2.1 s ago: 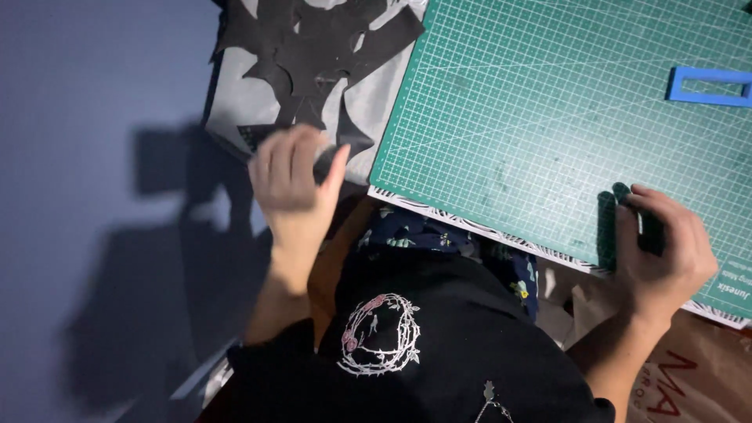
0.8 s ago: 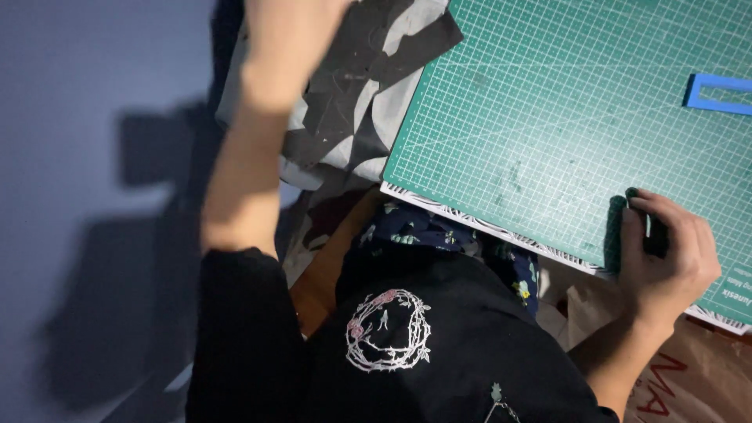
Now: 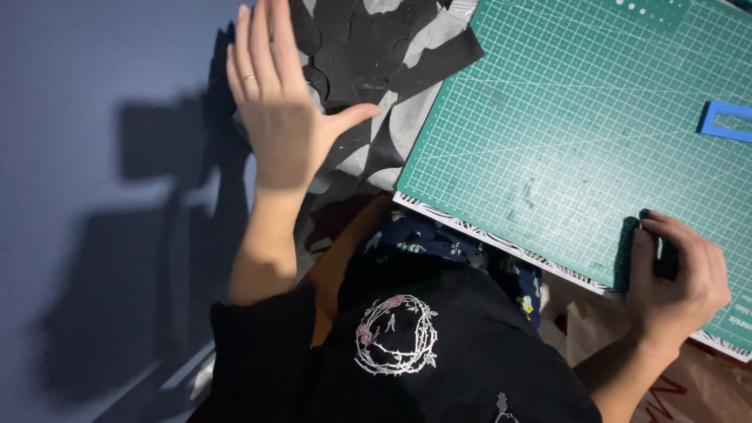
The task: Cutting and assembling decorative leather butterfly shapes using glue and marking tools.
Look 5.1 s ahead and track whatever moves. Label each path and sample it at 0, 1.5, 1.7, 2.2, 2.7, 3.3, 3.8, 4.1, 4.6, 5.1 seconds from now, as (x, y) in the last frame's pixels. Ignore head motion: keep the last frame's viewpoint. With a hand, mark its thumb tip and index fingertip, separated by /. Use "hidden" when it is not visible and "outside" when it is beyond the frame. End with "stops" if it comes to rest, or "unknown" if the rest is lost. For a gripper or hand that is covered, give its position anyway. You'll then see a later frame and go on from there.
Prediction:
small black leather scrap with scalloped edges: (356, 59) (569, 220) (558, 211) (592, 231) (586, 232) (587, 250) stops
blue rectangular slotted template: (731, 121) (731, 121) (731, 121) outside (722, 244) (669, 219) stops
left hand: (390, 107)/(285, 5) (537, 211)/(531, 197) (536, 205)/(530, 190) (536, 243)/(552, 223) (541, 266)/(560, 237) (558, 253)/(582, 211) (559, 255)/(580, 212) (554, 249)/(576, 210) (552, 252)/(577, 206) (556, 250)/(575, 212)
right hand: (648, 233)/(652, 226) (602, 244)/(635, 224) (672, 228)/(710, 208) (739, 215)/outside (642, 271)/(698, 252) (584, 268)/(637, 235) (581, 266)/(635, 236) (581, 265)/(642, 237) (586, 264)/(650, 238) (584, 268)/(646, 242)

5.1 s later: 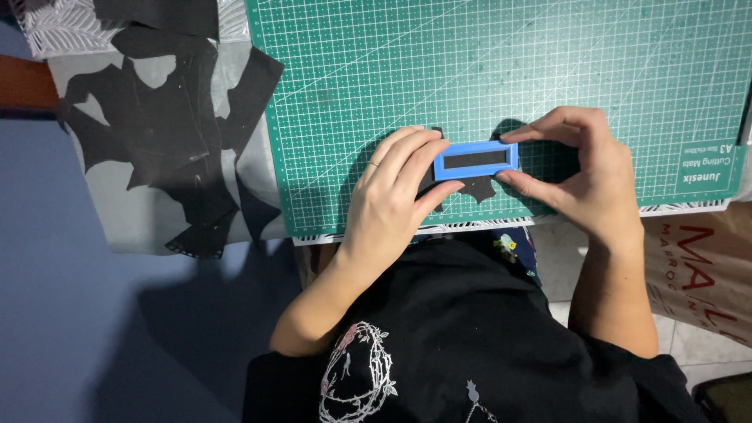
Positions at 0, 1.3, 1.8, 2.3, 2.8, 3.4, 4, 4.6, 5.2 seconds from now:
white marking pencil: (747, 113) (751, 100) (740, 113) (571, 166) (537, 178) (527, 186) (528, 187) (546, 171) (479, 179)
left hand: (457, 184)/(447, 140) (461, 182)/(460, 161) (462, 178)/(459, 159) (467, 181)/(463, 162) stops
right hand: (502, 178)/(546, 122) (739, 101)/outside (737, 110)/(750, 110) (567, 152)/(571, 148) (529, 163)/(535, 162) (524, 170)/(529, 163) (526, 168)/(538, 165) (546, 155)/(587, 151) (481, 186)/(498, 174)

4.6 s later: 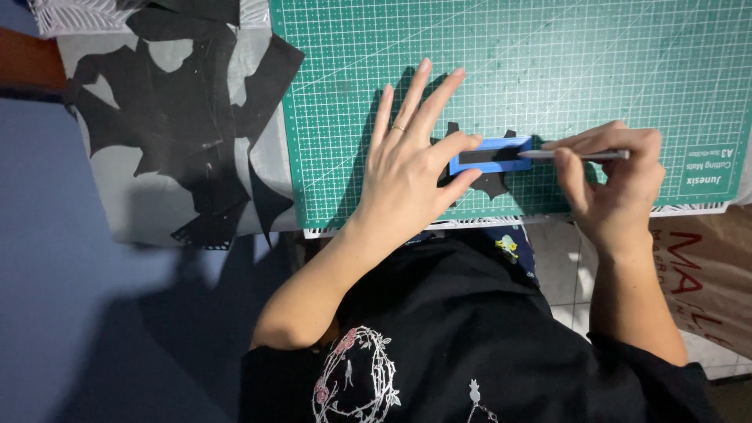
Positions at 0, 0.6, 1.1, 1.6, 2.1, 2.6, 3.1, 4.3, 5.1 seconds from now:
blue rectangular slotted template: (490, 156) (484, 151) (484, 152) (489, 153) (492, 158) (466, 167) (464, 165) stops
white marking pencil: (573, 155) (504, 162) (505, 166) (522, 163) (556, 114) (556, 114) (556, 114) (573, 162) (482, 160)
left hand: (476, 172)/(472, 157) (477, 170)/(475, 152) (476, 171)/(474, 152) (479, 173)/(476, 152) (485, 197)/(475, 134) (464, 197)/(452, 146) (465, 196)/(451, 146) (464, 183)/(458, 157) (461, 185)/(458, 156)
right hand: (557, 145)/(600, 141) (489, 175)/(508, 163) (491, 169)/(508, 161) (514, 159)/(545, 152) (519, 180)/(530, 133) (494, 180)/(504, 143) (492, 181)/(500, 140) (589, 160)/(568, 157) (477, 164)/(516, 157)

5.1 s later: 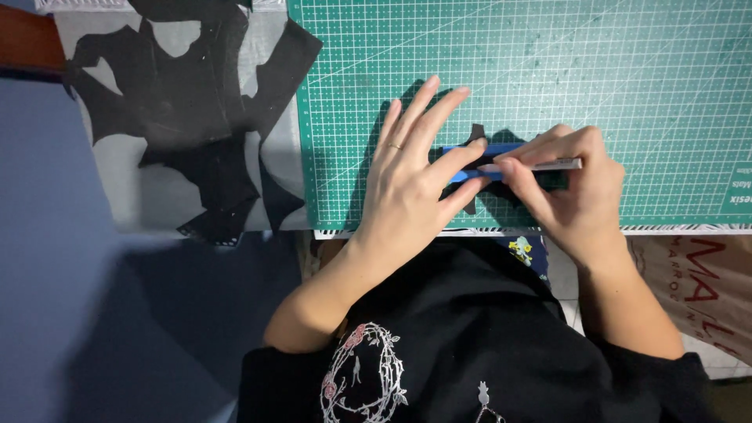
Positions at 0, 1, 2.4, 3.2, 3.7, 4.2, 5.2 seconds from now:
small black leather scrap with scalloped edges: (493, 186) (493, 186) (493, 186) (505, 162) stops
blue rectangular slotted template: (484, 162) (483, 166) (483, 167) (499, 172) stops
white marking pencil: (530, 166) (545, 179) (634, 183) (627, 167) (606, 166) stops
left hand: (484, 183)/(484, 152) (482, 184)/(479, 158) (483, 184)/(480, 160) (499, 191)/(498, 162) stops
right hand: (502, 162)/(546, 157) (514, 164)/(562, 161) (609, 150)/(662, 144) (590, 156)/(597, 152) (558, 168)/(562, 155) stops

